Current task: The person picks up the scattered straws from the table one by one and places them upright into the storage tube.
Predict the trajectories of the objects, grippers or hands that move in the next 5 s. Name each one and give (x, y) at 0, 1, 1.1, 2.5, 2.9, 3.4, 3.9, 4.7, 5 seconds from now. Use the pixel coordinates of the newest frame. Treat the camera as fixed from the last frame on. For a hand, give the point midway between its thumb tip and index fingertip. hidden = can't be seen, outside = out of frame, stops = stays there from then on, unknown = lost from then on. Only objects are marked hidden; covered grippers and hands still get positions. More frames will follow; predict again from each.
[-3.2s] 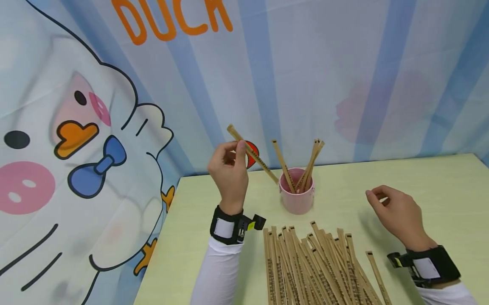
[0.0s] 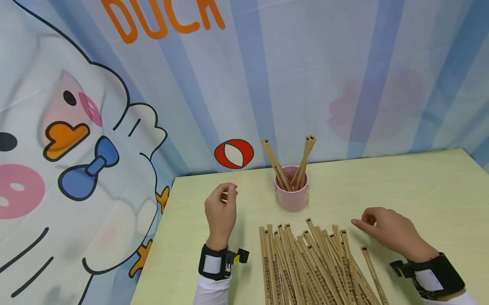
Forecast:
paper-wrapped straw: (375, 276) (378, 277) (377, 277) (364, 186) (335, 143) (316, 151) (309, 151) (298, 171) (299, 164)
right hand: (348, 220) (361, 243) (361, 242) (348, 146) (341, 115) (318, 126) (312, 125) (294, 154) (296, 154)

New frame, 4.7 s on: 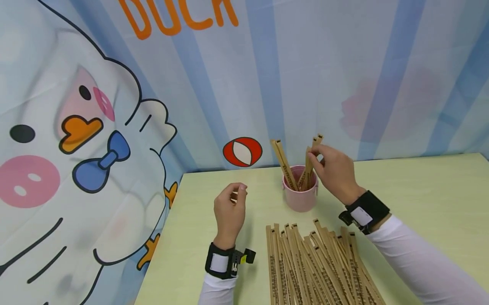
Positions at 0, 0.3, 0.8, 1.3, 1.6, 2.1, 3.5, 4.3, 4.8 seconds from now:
left hand: (245, 184) (245, 184) (243, 184) (245, 184) (245, 185) (257, 196) (266, 232) (264, 235) (259, 226)
right hand: (304, 154) (306, 154) (342, 171) (367, 182) (366, 183) (367, 185) stops

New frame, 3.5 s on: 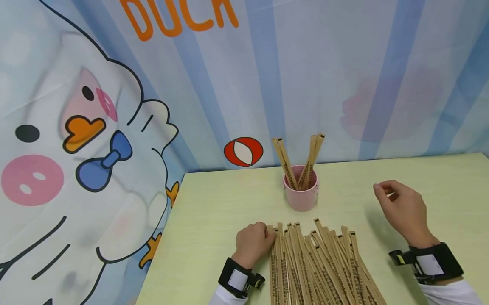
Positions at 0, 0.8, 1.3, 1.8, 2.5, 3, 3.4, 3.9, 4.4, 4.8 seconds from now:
paper-wrapped straw: (272, 265) (272, 266) (268, 261) (252, 238) (251, 156) (266, 157) (279, 172) (281, 175) (280, 167) (280, 167)
left hand: (266, 231) (265, 234) (260, 225) (245, 201) (236, 139) (255, 145) (268, 159) (270, 165) (255, 177) (250, 185)

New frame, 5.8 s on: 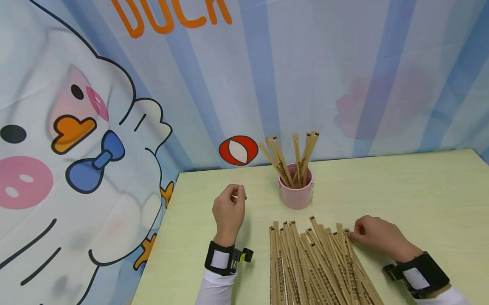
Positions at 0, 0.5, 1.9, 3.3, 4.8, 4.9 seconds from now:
paper-wrapped straw: (352, 268) (353, 267) (357, 268) (349, 199) (305, 160) (304, 162)
right hand: (345, 230) (342, 234) (338, 235) (342, 165) (303, 141) (302, 145)

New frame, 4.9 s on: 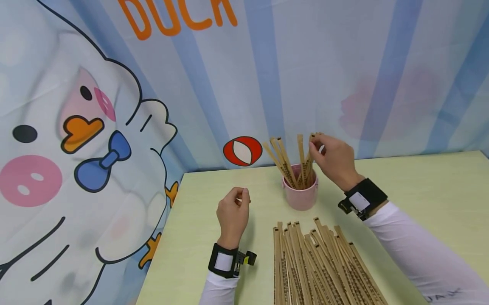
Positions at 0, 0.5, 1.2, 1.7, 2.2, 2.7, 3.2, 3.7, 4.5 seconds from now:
paper-wrapped straw: (277, 266) (277, 266) (277, 266) (277, 266) (277, 266) (278, 268) (277, 266) (269, 253) (267, 163)
left hand: (247, 189) (249, 189) (249, 191) (251, 196) (268, 234) (271, 242) (269, 239) (265, 219) (261, 149)
right hand: (306, 146) (308, 151) (354, 179) (354, 181) stops

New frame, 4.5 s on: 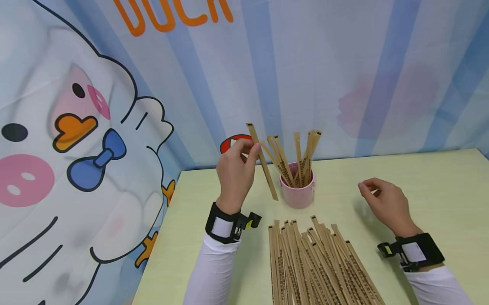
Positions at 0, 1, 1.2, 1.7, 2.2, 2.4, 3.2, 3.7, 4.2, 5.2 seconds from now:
paper-wrapped straw: (263, 162) (272, 156) (277, 161) stops
left hand: (257, 148) (264, 143) (270, 150) (276, 165) (268, 169) (262, 174) (256, 185) stops
right hand: (351, 183) (350, 184) (351, 185) (349, 185) (349, 186) (348, 186) (344, 198) (348, 234) (346, 246) (348, 249)

